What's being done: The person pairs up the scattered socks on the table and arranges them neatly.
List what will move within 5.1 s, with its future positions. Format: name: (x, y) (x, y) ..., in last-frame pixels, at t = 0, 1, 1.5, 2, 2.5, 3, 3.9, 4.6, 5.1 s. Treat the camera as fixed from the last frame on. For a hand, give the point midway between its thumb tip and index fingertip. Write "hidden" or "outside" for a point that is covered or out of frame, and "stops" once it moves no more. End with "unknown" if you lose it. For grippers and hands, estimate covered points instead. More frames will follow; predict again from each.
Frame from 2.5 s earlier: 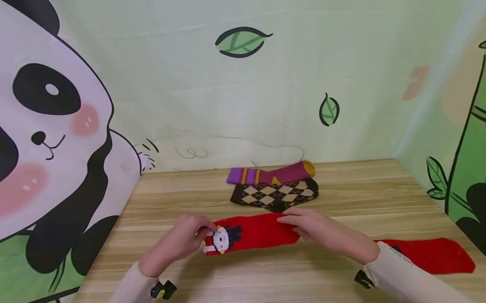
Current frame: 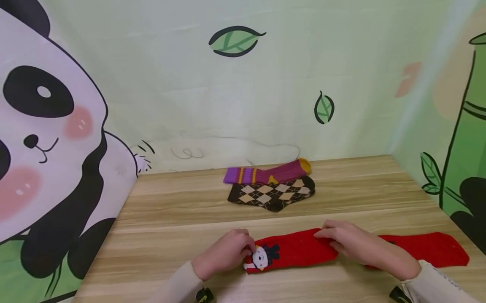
left hand: (249, 244) (249, 243) (250, 243) (250, 243) (254, 243) (267, 236) (310, 225) (343, 222) (359, 228)
right hand: (312, 236) (312, 241) (312, 241) (312, 241) (317, 239) (324, 231) (350, 212) (370, 212) (384, 217)

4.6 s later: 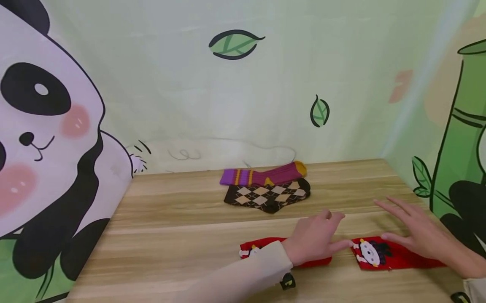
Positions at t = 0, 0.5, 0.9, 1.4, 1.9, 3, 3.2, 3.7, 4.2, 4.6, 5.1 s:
left hand: (338, 223) (353, 229) (355, 233) (358, 238) (356, 243) (359, 249) (359, 249) (364, 241) (361, 247) (358, 245) (355, 242)
right hand: (363, 214) (377, 219) (383, 221) (388, 224) (393, 229) (398, 233) (399, 234) (399, 232) (405, 240) (406, 238) (419, 229)

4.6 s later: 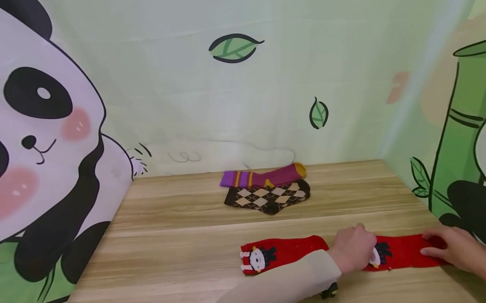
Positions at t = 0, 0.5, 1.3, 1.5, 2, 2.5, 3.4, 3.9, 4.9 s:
red sock with cartoon figure: (405, 252) (404, 248) (398, 240) (395, 238) (389, 235) (378, 230) (349, 226) (334, 225) (304, 229)
left hand: (358, 246) (356, 242) (348, 236) (345, 234) (338, 230) (326, 224) (296, 219) (283, 218) (255, 221)
right hand: (406, 238) (418, 229) (411, 223) (409, 222) (404, 220) (394, 217) (369, 213) (354, 211) (326, 216)

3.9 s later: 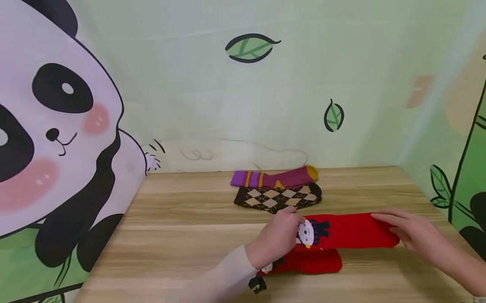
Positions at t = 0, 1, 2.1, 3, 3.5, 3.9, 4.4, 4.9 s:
red sock with cartoon figure: (346, 231) (315, 234) (303, 242) (298, 249) (297, 251) stops
left hand: (293, 221) (264, 223) (255, 230) (252, 237) (251, 238) (251, 239) (250, 239) (255, 241)
right hand: (368, 218) (338, 221) (326, 227) (321, 233) (320, 235) (319, 241) stops

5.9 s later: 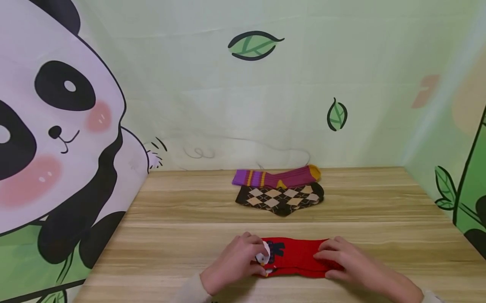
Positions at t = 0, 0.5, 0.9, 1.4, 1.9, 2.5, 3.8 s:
red sock with cartoon figure: (295, 272) (295, 272) (294, 273) (290, 262) (286, 248) (285, 240) (286, 238)
red sock with cartoon figure: (297, 255) (296, 255) (296, 255) (293, 246) (289, 234) (287, 226) (287, 224)
left hand: (263, 257) (262, 259) (263, 258) (260, 249) (257, 237) (257, 229) (257, 226)
right hand: (310, 257) (309, 261) (309, 260) (306, 249) (302, 236) (301, 229) (301, 226)

